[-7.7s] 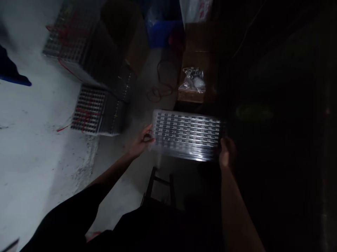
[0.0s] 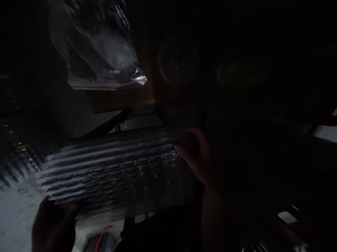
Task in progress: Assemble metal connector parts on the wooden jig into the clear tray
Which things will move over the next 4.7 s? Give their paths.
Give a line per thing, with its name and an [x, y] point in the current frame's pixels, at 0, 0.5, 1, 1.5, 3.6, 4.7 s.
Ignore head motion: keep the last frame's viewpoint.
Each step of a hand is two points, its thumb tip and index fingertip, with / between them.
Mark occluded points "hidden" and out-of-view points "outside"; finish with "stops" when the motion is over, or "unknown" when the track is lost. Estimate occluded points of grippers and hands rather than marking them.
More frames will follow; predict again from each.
stack of clear plastic trays with metal connectors: [118, 175] [117, 179] [121, 185] [121, 198] [122, 178] [124, 178]
left hand: [81, 199]/[68, 193] [80, 198]/[68, 195] [76, 206]/[61, 205] [67, 217]/[46, 225] [73, 195]/[67, 174] [73, 185]/[60, 179]
right hand: [176, 144]/[182, 133] [174, 174]/[186, 153] [178, 177]/[190, 157] [185, 185]/[197, 163] [176, 168]/[181, 141] [168, 165]/[175, 143]

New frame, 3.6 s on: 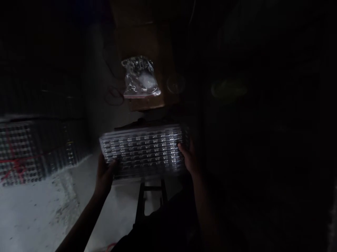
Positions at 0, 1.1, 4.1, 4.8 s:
stack of clear plastic trays with metal connectors: [145, 150] [145, 153] [156, 224] outside
left hand: [116, 159]/[110, 149] [114, 156]/[106, 153] [110, 236]/[101, 207] outside

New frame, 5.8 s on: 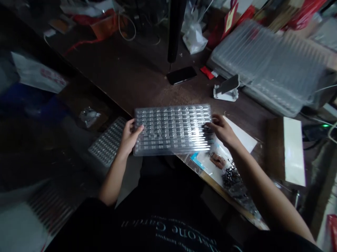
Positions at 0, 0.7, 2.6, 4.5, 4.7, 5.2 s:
stack of clear plastic trays with metal connectors: [173, 130] [171, 127] [184, 111] [174, 135] [173, 137] [170, 136]
left hand: [143, 125]/[137, 119] [141, 123]/[133, 125] unknown
right hand: [206, 122]/[209, 117] [209, 120]/[211, 114] [238, 108]/[242, 116] [188, 104]/[192, 103] [198, 115]/[205, 115] [204, 131]/[210, 126]

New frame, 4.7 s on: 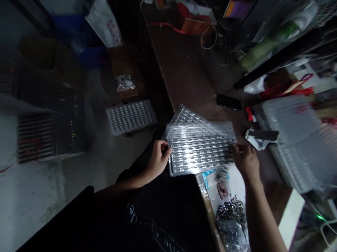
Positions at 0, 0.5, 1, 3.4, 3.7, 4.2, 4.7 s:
stack of clear plastic trays with metal connectors: [201, 148] [200, 146] [205, 142] [208, 140] [207, 139] [204, 139] [193, 132]
left hand: [171, 147]/[168, 146] [171, 139]/[170, 126] [178, 130]/[174, 120] [180, 120]/[177, 113] [179, 122]/[178, 114] [179, 125]/[179, 117] [179, 125]/[179, 117]
right hand: [233, 144]/[235, 148] [231, 161]/[233, 159] [239, 163]/[239, 158] [230, 153]/[240, 145] [229, 154]/[239, 147] [230, 155]/[240, 149] unknown

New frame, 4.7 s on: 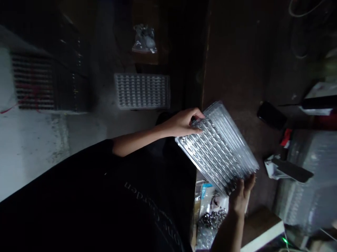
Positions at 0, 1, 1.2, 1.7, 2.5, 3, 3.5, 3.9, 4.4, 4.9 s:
stack of clear plastic trays with metal connectors: [217, 148] [230, 149] [237, 147] [241, 145] [236, 149] [233, 152] [230, 155] [229, 155] [226, 155] [230, 160]
left hand: [202, 132]/[204, 120] [211, 127]/[219, 106] [214, 125]/[220, 103] [216, 127]/[225, 106] [214, 126]/[216, 103] [218, 123]/[227, 104] [221, 125]/[228, 107] [219, 125]/[225, 107] [207, 128]/[209, 110] [206, 132]/[206, 117]

